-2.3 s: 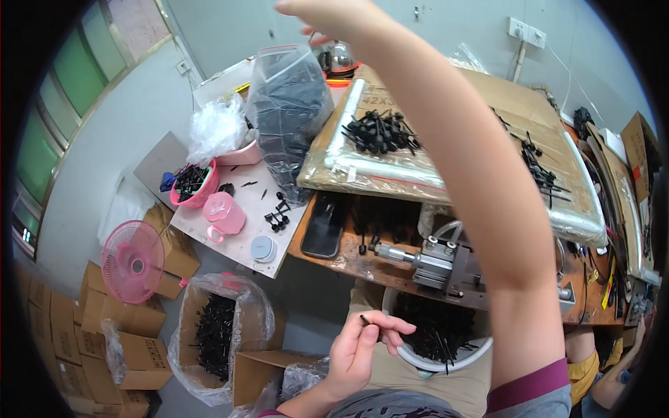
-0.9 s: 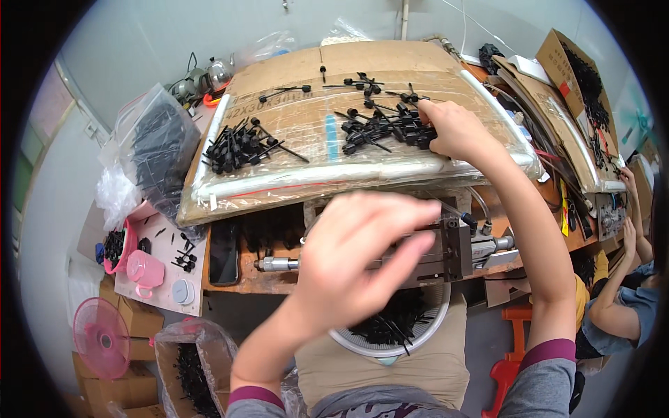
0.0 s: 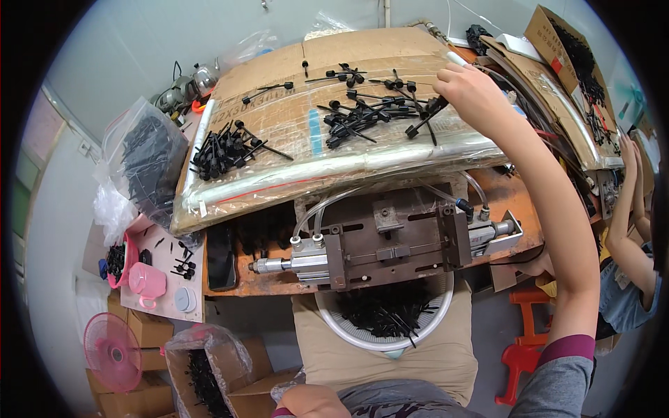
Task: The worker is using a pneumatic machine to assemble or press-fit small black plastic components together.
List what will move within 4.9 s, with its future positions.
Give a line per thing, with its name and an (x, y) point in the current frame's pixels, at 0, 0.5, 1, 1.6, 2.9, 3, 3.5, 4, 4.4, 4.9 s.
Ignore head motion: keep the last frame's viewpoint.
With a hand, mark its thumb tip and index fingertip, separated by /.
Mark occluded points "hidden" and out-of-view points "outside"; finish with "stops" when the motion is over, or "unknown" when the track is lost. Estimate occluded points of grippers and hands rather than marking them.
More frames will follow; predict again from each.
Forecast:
bunch of black plastic wands: (436, 107) (456, 192) (446, 305) (463, 303) (467, 318) (458, 319) (443, 308) hidden hidden hidden
black plastic applicator wand: hidden hidden (397, 274) (394, 246) hidden hidden hidden hidden hidden hidden
black plastic applicator wand: hidden hidden hidden hidden hidden hidden (411, 276) (394, 246) (394, 246) hidden
black plastic applicator wand: hidden hidden hidden hidden hidden hidden hidden (455, 287) (430, 272) (395, 248)
left hand: outside (387, 289)/(382, 259) (402, 312)/(403, 291) (398, 294)/(399, 278) (400, 295)/(400, 280) (399, 295)/(399, 281) (410, 323)/(411, 303) (398, 295)/(400, 280) (398, 298)/(398, 284) (409, 347)/(405, 325)
right hand: (453, 93)/(448, 91) (459, 181)/(442, 159) (435, 287)/(429, 263) (449, 288)/(446, 271) (440, 298)/(448, 289) (440, 295)/(446, 284) (439, 282)/(435, 266) (423, 312)/(449, 270) (423, 307)/(428, 294) (404, 298)/(403, 283)

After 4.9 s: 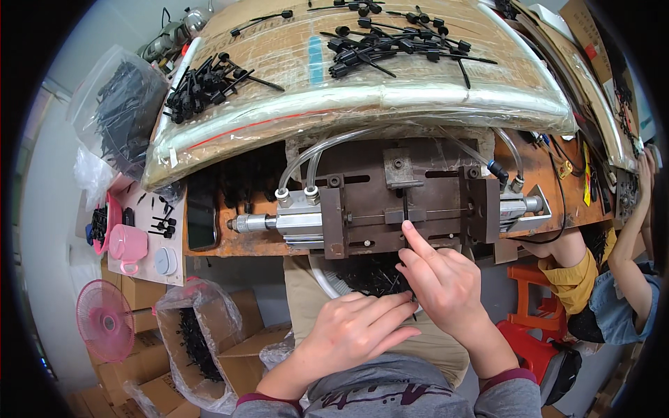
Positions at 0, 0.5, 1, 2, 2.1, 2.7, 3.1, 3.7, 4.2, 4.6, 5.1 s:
black plastic applicator wand: (406, 209) (403, 205) (401, 232) hidden hidden hidden hidden hidden hidden hidden hidden
black plastic applicator wand: hidden hidden (350, 50) (434, 139) (443, 181) (404, 212) (404, 204) hidden hidden hidden hidden
black plastic applicator wand: hidden hidden hidden hidden hidden hidden (355, 77) (374, 99) (397, 150) (407, 215) (405, 207)
bunch of black plastic wands: hidden hidden hidden hidden hidden hidden hidden (356, 55) (349, 63) (418, 75) (491, 241)
left hand: (412, 331)/(411, 306) (355, 143)/(356, 103) (365, 68)/(353, 40) (442, 119)/(440, 110) (453, 164)/(452, 155) (361, 80)/(356, 47) (369, 78)/(365, 69) (362, 137)/(362, 109) (405, 216)/(402, 186) (406, 278)/(408, 261) (405, 265)/(408, 250)
right hand: (412, 271)/(412, 253) (415, 265)/(412, 254) (398, 299)/(404, 287) (408, 301)/(423, 276) (413, 292)/(435, 265) (405, 272)/(408, 260) (406, 263)/(407, 250) (409, 230)/(420, 210) (373, 64)/(371, 51) (442, 75)/(419, 55) (489, 227)/(484, 198)

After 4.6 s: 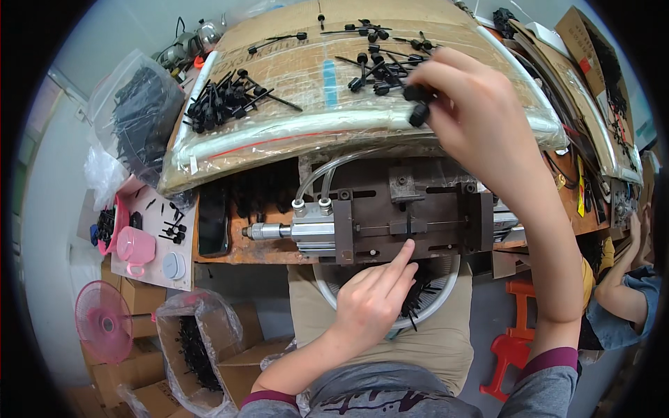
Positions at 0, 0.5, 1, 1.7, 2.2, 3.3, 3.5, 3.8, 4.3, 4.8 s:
bunch of black plastic wands: (420, 102) (483, 244) (448, 278) hidden hidden hidden hidden hidden hidden hidden
black plastic applicator wand: hidden hidden hidden (407, 218) (380, 256) (346, 311) (309, 321) (266, 317) hidden hidden
black plastic applicator wand: hidden hidden hidden (475, 275) (407, 225) hidden hidden hidden hidden hidden
left hand: (407, 285)/(410, 269) (406, 273)/(409, 259) (431, 309)/(434, 283) (410, 274)/(410, 259) (388, 304)/(383, 285) (349, 342)/(343, 331) (321, 352)/(304, 343) (287, 341)/(263, 333) (215, 99)/(201, 85) (375, 93)/(370, 75)
right hand: (440, 102)/(421, 85) (482, 234)/(475, 208) (439, 291)/(439, 270) (443, 298)/(480, 250) (414, 279)/(414, 266) (317, 93)/(302, 105) unknown

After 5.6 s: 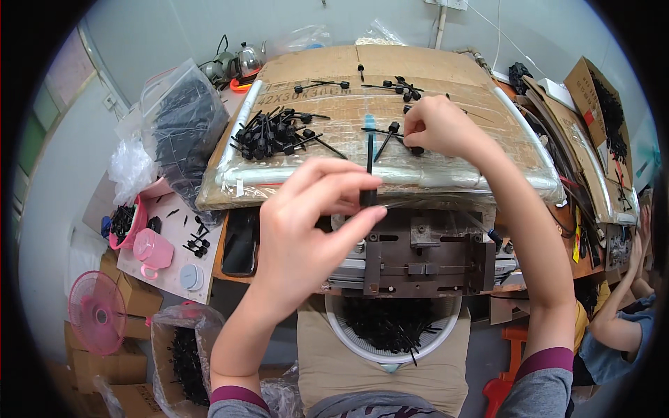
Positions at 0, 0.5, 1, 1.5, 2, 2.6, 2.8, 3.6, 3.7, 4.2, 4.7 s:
black plastic applicator wand: (369, 169) (385, 277) (423, 307) (421, 318) (422, 322) (427, 323) (421, 317) (277, 295) (252, 244) hidden hidden
left hand: (373, 209)/(374, 180) (386, 310)/(388, 288) (403, 355)/(409, 338) (401, 361)/(408, 343) (403, 363)/(410, 344) (407, 368)/(417, 349) (398, 360)/(407, 345) (297, 328)/(279, 315) (274, 284)/(254, 264) (288, 152)/(282, 135) (393, 136)/(394, 124)
right hand: (412, 141)/(410, 135) (423, 151)/(416, 127) (437, 270)/(422, 287) (433, 288)/(423, 300) (430, 301)/(419, 309) (442, 300)/(428, 306) (440, 292)/(425, 295) (261, 57)/(259, 53) (323, 87)/(318, 85) (479, 146)/(478, 137) (444, 143)/(429, 112)

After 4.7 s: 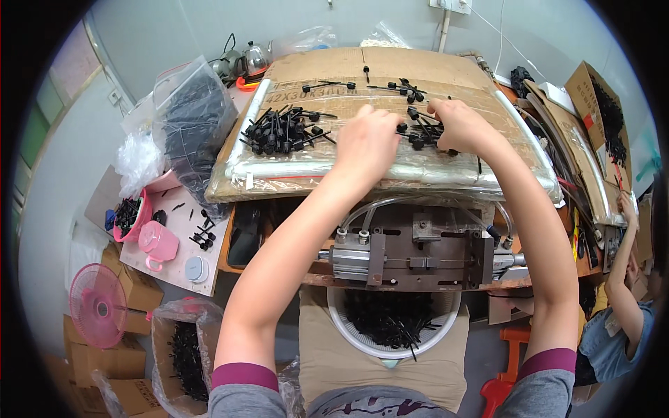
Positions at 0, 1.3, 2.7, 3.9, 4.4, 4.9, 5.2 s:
bunch of black plastic wands: (437, 132) (490, 119) (480, 265) (475, 278) (479, 296) hidden hidden
black plastic applicator wand: hidden hidden hidden (430, 273) (425, 257) (422, 287) hidden
black plastic applicator wand: hidden hidden hidden hidden hidden (449, 306) (424, 263)
black plastic applicator wand: hidden hidden hidden hidden hidden (467, 302) (503, 294)
left hand: (396, 136)/(397, 125) (418, 310)/(422, 296) (428, 338)/(438, 324) (426, 320)/(431, 301) (419, 303)/(423, 288) (434, 333)/(439, 307) (422, 310)/(425, 293)
right hand: (444, 144)/(431, 113) (486, 107)/(485, 110) (469, 269)/(467, 263) (463, 297)/(463, 285) (471, 300)/(476, 289) (478, 285)/(460, 275) (505, 292)/(490, 270)

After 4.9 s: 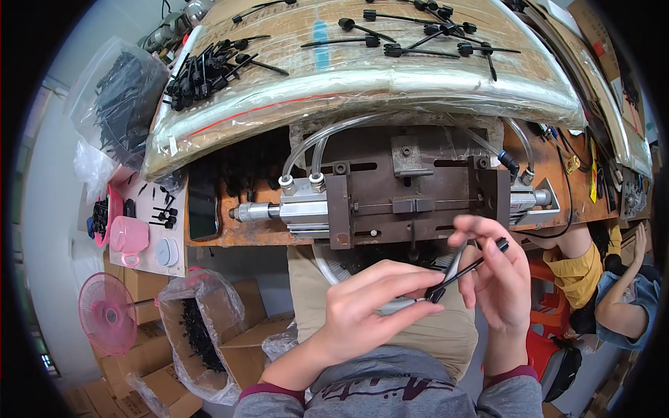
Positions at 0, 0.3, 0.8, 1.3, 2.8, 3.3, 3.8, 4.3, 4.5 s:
black plastic applicator wand: (452, 270) (415, 205) (417, 195) hidden hidden hidden hidden hidden hidden
black plastic applicator wand: (477, 263) (526, 255) (505, 258) (412, 197) hidden hidden hidden hidden hidden
black plastic applicator wand: hidden hidden hidden hidden (394, 208) (382, 208) (414, 191) (414, 213) hidden
black plastic applicator wand: hidden hidden hidden hidden (412, 191) (414, 193) (463, 239) (435, 265) (419, 263)
left hand: (432, 306)/(438, 273) (417, 269)/(419, 248) (416, 259)/(418, 240) (360, 47)/(368, 11) (380, 258)/(375, 236) (393, 278)/(396, 247) (414, 257)/(416, 239) (429, 284)/(435, 268) (416, 287)/(430, 282)
right hand: (492, 241)/(465, 223) (529, 253)/(506, 216) (494, 295)/(510, 248) (423, 264)/(425, 251) (419, 259)/(423, 248) (426, 256)/(427, 244) (449, 280)/(469, 262) (425, 307)/(440, 291) (421, 313)/(440, 287)

